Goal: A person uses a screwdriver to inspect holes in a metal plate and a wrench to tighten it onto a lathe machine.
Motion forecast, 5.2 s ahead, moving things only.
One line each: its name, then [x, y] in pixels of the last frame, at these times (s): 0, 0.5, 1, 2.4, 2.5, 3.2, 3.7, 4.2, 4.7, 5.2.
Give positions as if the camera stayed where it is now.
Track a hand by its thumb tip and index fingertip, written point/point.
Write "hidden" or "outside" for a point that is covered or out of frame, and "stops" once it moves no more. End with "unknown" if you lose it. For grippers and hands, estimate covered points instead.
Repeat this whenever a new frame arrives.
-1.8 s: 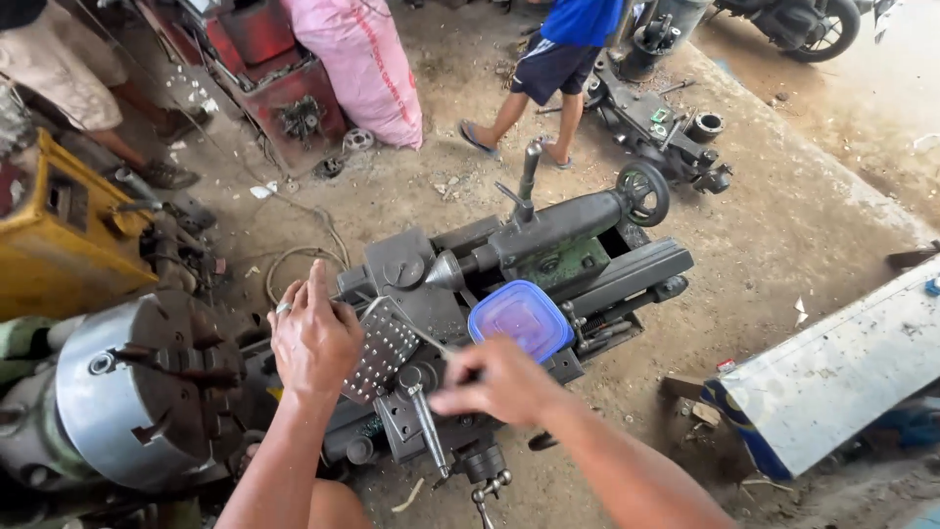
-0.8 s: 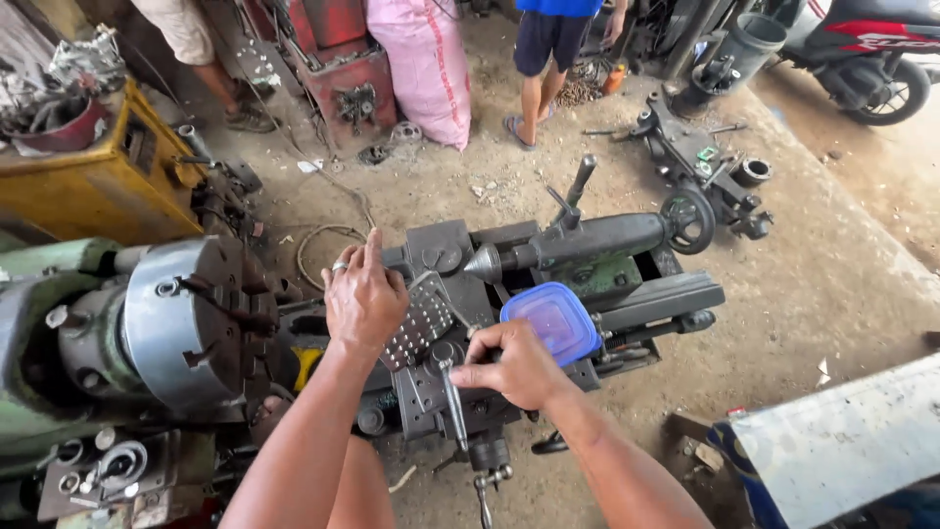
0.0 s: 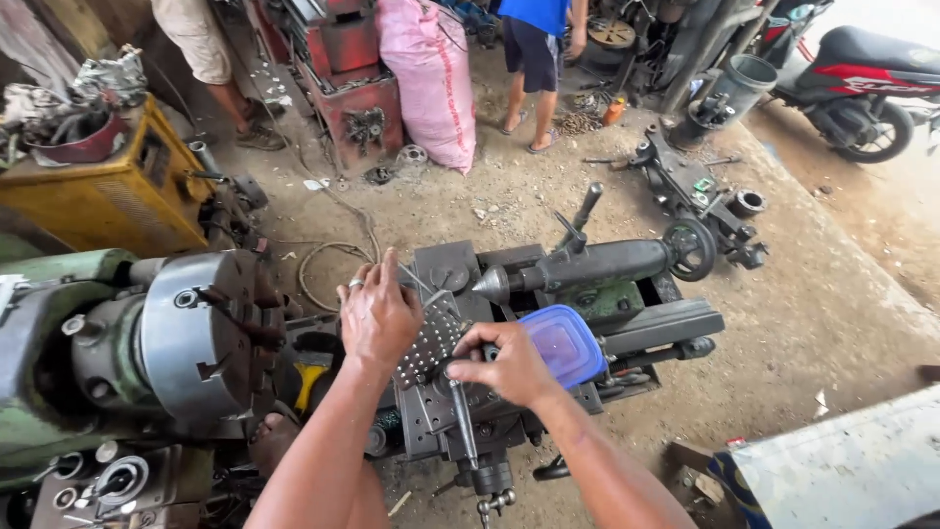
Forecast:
long screwdriver-like tool with black handle: [457, 319] [482, 350] [517, 363] [506, 362] [481, 341] [490, 362] [490, 360] [514, 369] [591, 427] [525, 427]
right hand: [443, 383]/[453, 362] [464, 399]/[484, 407] [516, 409]/[541, 424] [509, 413]/[534, 426] [470, 371]/[491, 380] [475, 413]/[491, 418] [479, 419]/[488, 414] [525, 429]/[537, 428] [577, 506]/[591, 501] [499, 498]/[521, 506]

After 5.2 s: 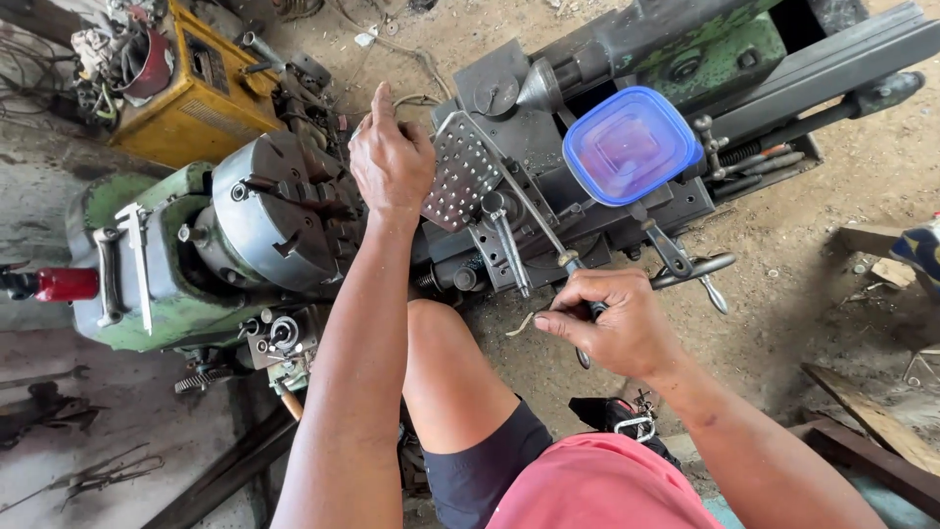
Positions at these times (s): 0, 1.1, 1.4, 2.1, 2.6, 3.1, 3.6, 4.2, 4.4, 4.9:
long screwdriver-like tool with black handle: [557, 244] [478, 150] [494, 172] [551, 221] [535, 227] [536, 236] [504, 172] [507, 171] [483, 172] [534, 201]
right hand: [534, 318]/[557, 323] [475, 201]/[491, 201] [493, 241]/[506, 231] [570, 308]/[576, 300] [540, 329]/[555, 318] [535, 331]/[561, 324] [491, 245]/[510, 237] [492, 220]/[530, 220] [476, 206]/[523, 215] [546, 265]/[577, 271]

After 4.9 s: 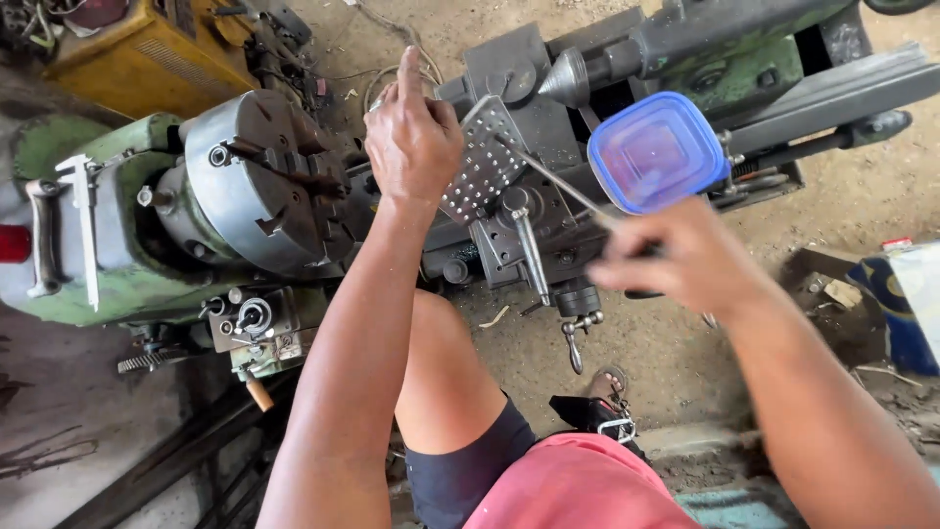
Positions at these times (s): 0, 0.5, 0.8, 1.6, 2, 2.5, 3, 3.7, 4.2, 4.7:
long screwdriver-like tool with black handle: [585, 203] [598, 227] [586, 234] [588, 207] [605, 212] [561, 183] [541, 158] [596, 197] [568, 169] [542, 169]
left hand: [430, 100]/[406, 50] [429, 96]/[409, 50] [434, 95]/[406, 48] [444, 96]/[411, 49] [442, 103]/[417, 58] [444, 98]/[437, 113] [441, 95]/[434, 104] [442, 104]/[435, 108] [439, 99]/[407, 47] [446, 97]/[423, 58]
right hand: [591, 274]/[624, 284] [581, 324]/[598, 324] [571, 340]/[590, 338] [603, 258]/[603, 264] [650, 231]/[639, 252] [553, 216]/[571, 231] [526, 155]/[547, 169] [648, 228]/[645, 229] [602, 156]/[608, 177] [529, 149]/[541, 172]

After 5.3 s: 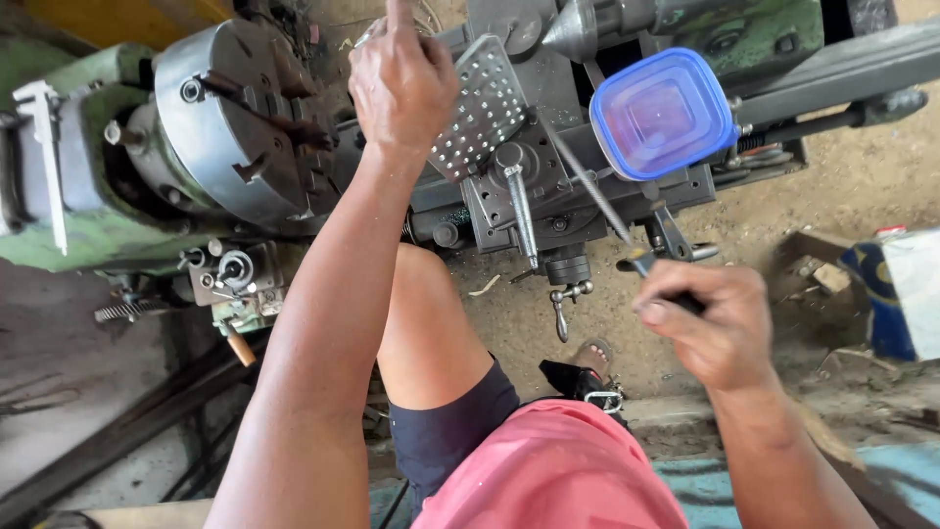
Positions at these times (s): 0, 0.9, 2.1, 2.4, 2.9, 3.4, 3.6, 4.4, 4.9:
long screwdriver-like tool with black handle: [614, 222] [589, 204] [549, 147] [515, 127] [601, 194] [591, 204] [579, 201] [564, 143] [551, 128]
left hand: [418, 40]/outside [429, 37]/outside [426, 46]/outside [427, 44]/outside [430, 38]/[422, 49] [430, 45]/[422, 49] [431, 42]/[423, 33] [434, 38]/[427, 55] [429, 39]/[422, 47]
right hand: [639, 309]/[635, 308] [615, 293]/[614, 281] [574, 157]/[580, 186] [494, 114]/[519, 132] [622, 275]/[630, 274] [602, 291]/[614, 288] [597, 292]/[606, 293] [579, 202]/[592, 189] [552, 115]/[581, 134]

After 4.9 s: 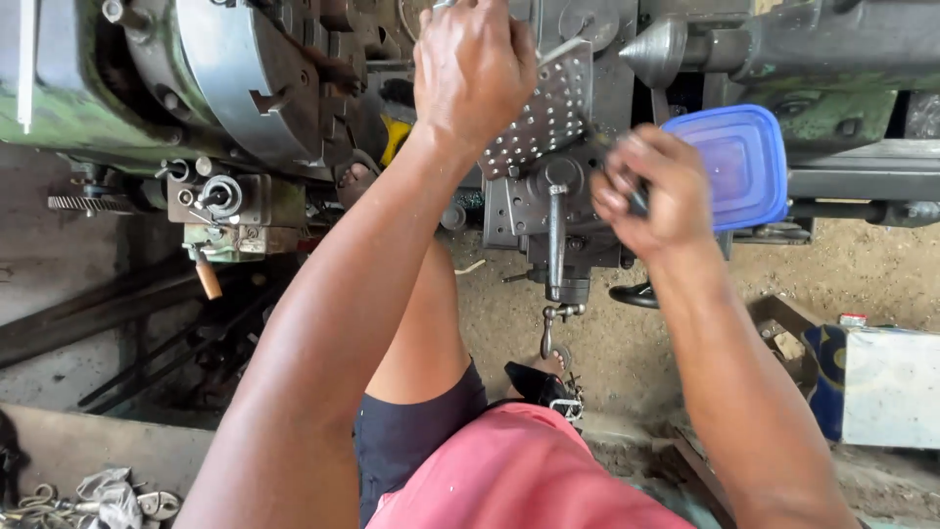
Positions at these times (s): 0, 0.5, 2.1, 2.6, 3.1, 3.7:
perforated metal plate: [536, 110] [530, 111] hidden hidden [518, 123] [545, 126]
long screwdriver-like tool with black handle: [614, 162] [647, 232] [537, 267] [515, 216] [512, 207] [551, 292]
left hand: [511, 23]/[500, 29] [504, 30]/outside unknown
right hand: [619, 148]/[643, 178] [693, 309]/[722, 337] [557, 343]/[570, 310] [527, 256]/[533, 221] [524, 251]/[527, 208] [576, 352]/[583, 317]

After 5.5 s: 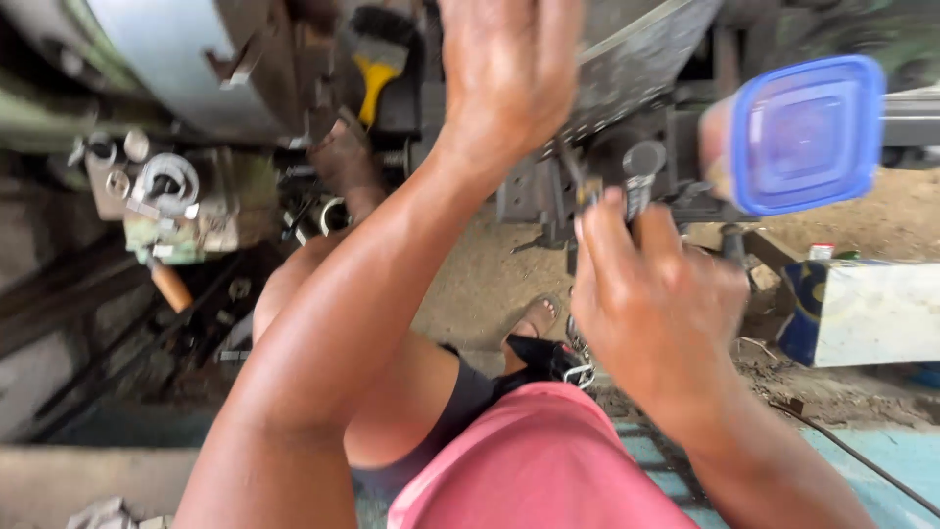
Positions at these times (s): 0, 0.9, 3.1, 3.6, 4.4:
perforated metal plate: hidden [621, 129] [603, 89] [451, 318] [653, 467]
long screwdriver-like tool with black handle: [585, 188] [870, 501] hidden hidden outside
right hand: [599, 226]/[614, 209] outside unknown

